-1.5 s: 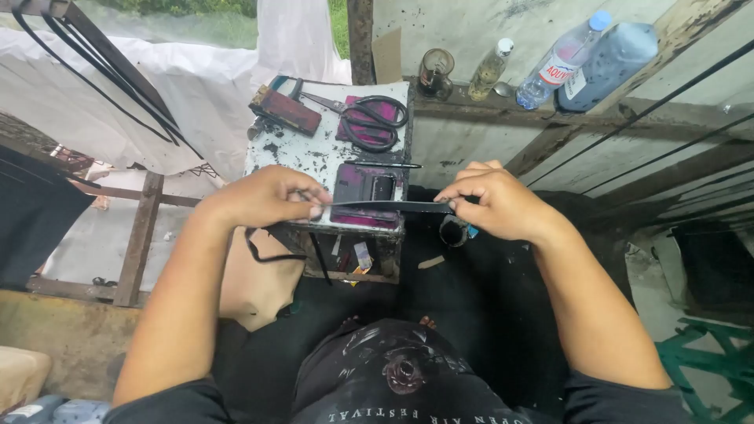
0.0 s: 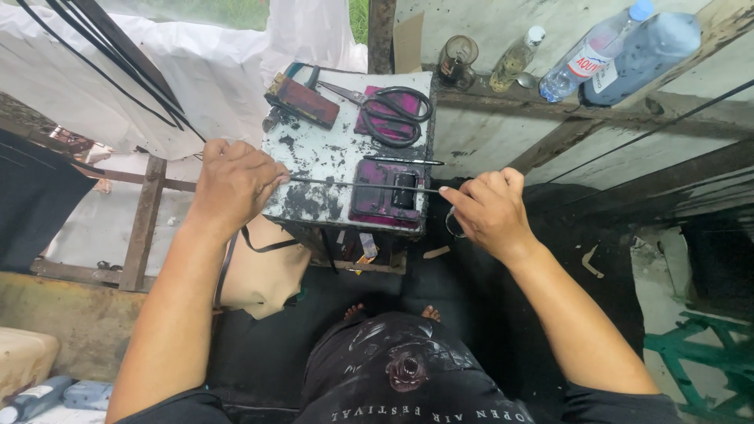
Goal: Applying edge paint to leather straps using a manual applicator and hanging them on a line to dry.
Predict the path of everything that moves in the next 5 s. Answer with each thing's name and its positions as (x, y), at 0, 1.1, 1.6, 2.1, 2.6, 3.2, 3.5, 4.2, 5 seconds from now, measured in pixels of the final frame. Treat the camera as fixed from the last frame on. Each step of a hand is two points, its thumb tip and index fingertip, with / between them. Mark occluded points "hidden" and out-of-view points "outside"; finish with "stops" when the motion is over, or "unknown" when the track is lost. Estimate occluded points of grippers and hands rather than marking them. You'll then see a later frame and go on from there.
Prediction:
black leather strap: (365, 185) (436, 191) (467, 194) (481, 200) (471, 207) (416, 189) (369, 181) (373, 185) (436, 190)
left hand: (284, 175)/(281, 175) (361, 178)/(357, 178) (396, 180)/(388, 182) (418, 184)/(412, 194) (435, 183)/(426, 192) (348, 187)/(352, 181) (298, 175)/(299, 170) (306, 178)/(307, 175) (370, 179)/(369, 178)
right hand: (455, 198)/(446, 193) (531, 207)/(522, 205) (559, 212)/(551, 210) (548, 225)/(539, 225) (524, 218)/(509, 219) (491, 192)/(480, 191) (462, 193)/(448, 190) (460, 197)/(444, 194) (517, 203)/(505, 200)

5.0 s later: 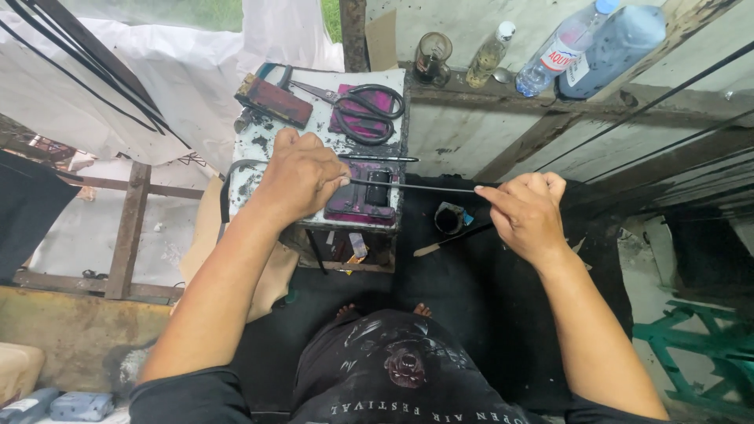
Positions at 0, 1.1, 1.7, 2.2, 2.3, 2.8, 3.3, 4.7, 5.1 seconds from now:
black leather strap: (412, 186) (451, 201) (414, 190) (344, 177) (342, 176) (354, 178) (395, 183) (454, 198) (393, 188)
left hand: (346, 177)/(345, 176) (399, 181)/(400, 184) (374, 185)/(382, 181) (289, 175)/(286, 172) (285, 173)/(283, 168) (304, 172)/(300, 172) (342, 176)/(338, 175) (423, 194)/(429, 185) (309, 191)/(313, 184)
right hand: (494, 197)/(481, 194) (516, 207)/(502, 211) (463, 195)/(451, 187) (419, 185)/(404, 181) (417, 186)/(401, 181) (429, 185)/(413, 182) (464, 191)/(450, 190) (485, 206)/(473, 199) (476, 194)/(464, 194)

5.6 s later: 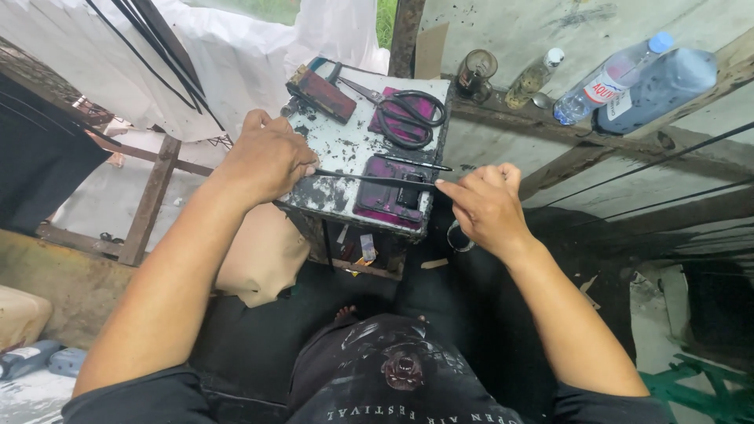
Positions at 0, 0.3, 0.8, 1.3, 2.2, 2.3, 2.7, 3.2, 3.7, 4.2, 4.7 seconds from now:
black leather strap: (375, 179) (376, 178) (396, 184) (424, 188) (465, 201) (468, 202) (480, 204) (494, 205) (460, 199) (402, 179) (376, 170)
left hand: (313, 170)/(308, 170) (314, 166)/(308, 168) (337, 168)/(329, 168) (363, 173)/(353, 172) (405, 178)/(397, 182) (406, 179)/(399, 184) (416, 188)/(412, 192) (449, 186)/(448, 189) (403, 183)/(409, 176) (336, 163)/(343, 160) (316, 159)/(316, 162)
right hand: (455, 194)/(442, 188) (452, 194)/(439, 189) (470, 202)/(459, 198) (497, 207)/(486, 204) (540, 220)/(528, 217) (541, 222)/(531, 217) (547, 232)/(538, 228) (549, 233)/(533, 235) (523, 212)/(510, 213) (470, 191)/(463, 186) (447, 180)/(439, 182)

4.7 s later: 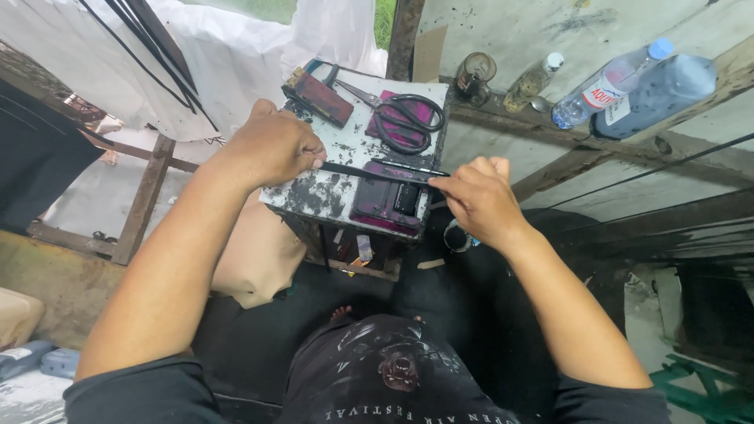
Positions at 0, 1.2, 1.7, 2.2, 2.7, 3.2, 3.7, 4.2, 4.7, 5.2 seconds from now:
black leather strap: (375, 175) (391, 183) (417, 191) (450, 204) (482, 216) (504, 214) (503, 181) (469, 180) (492, 181) (540, 246)
left hand: (314, 163)/(314, 166) (338, 168)/(331, 167) (364, 172)/(357, 176) (400, 180)/(392, 186) (428, 189)/(425, 192) (441, 198)/(446, 191) (425, 187)/(427, 182) (406, 178)/(409, 178) (423, 185)/(426, 184) (475, 215)/(474, 217)
right hand: (447, 186)/(438, 187) (462, 197)/(451, 198) (486, 210)/(475, 209) (518, 224)/(507, 222) (551, 240)/(542, 237) (586, 239)/(576, 232) (575, 210)/(562, 205) (544, 203)/(531, 199) (562, 207)/(550, 202) (619, 291)/(604, 291)

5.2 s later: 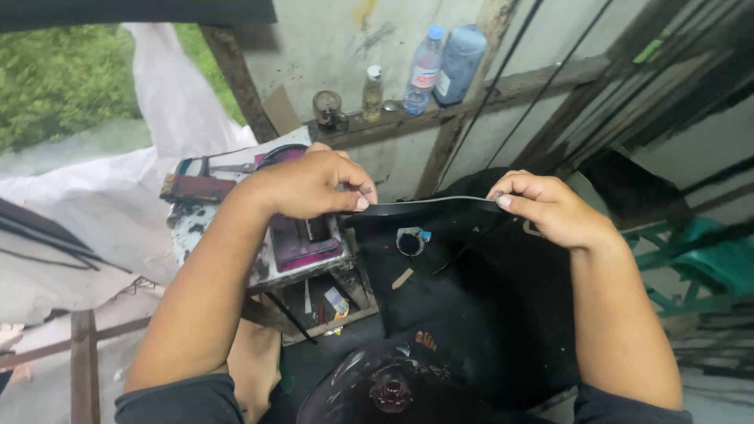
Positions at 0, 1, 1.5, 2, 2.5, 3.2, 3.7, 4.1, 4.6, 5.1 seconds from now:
black leather strap: (429, 201) (687, 229) outside outside outside outside outside outside outside outside
left hand: (365, 205)/(366, 207) (664, 168)/(649, 175) outside/(740, 171) outside outside unknown
right hand: (504, 202)/(497, 208) (680, 246)/(664, 245) outside/(742, 223) outside outside outside outside outside outside unknown

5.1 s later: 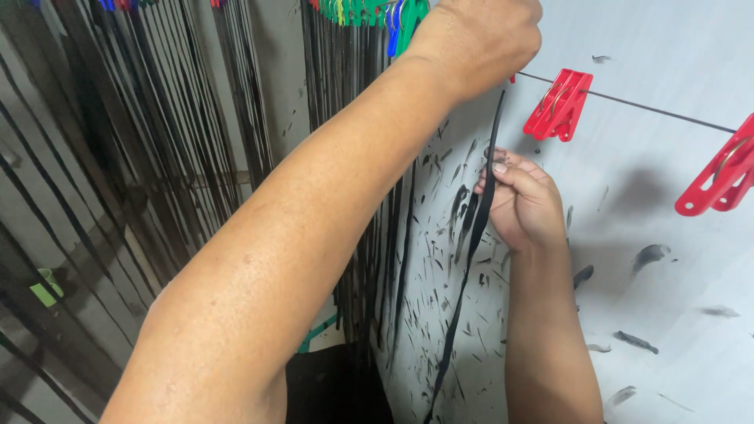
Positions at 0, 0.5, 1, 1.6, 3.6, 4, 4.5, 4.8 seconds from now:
black leather strap: (469, 259) (475, 257) (460, 256) (436, 230) hidden hidden hidden hidden
red clothespin: (512, 77) (513, 81) (540, 30) (480, 35) hidden hidden hidden hidden
left hand: (488, 40)/(499, 54) (487, 43)/(498, 61) (537, 40)/(522, 42) (458, 35)/(465, 46) outside outside unknown
right hand: (494, 169)/(490, 155) (499, 158)/(492, 143) (495, 151)/(489, 137) (469, 188)/(446, 184) (346, 354)/(337, 347) outside outside unknown

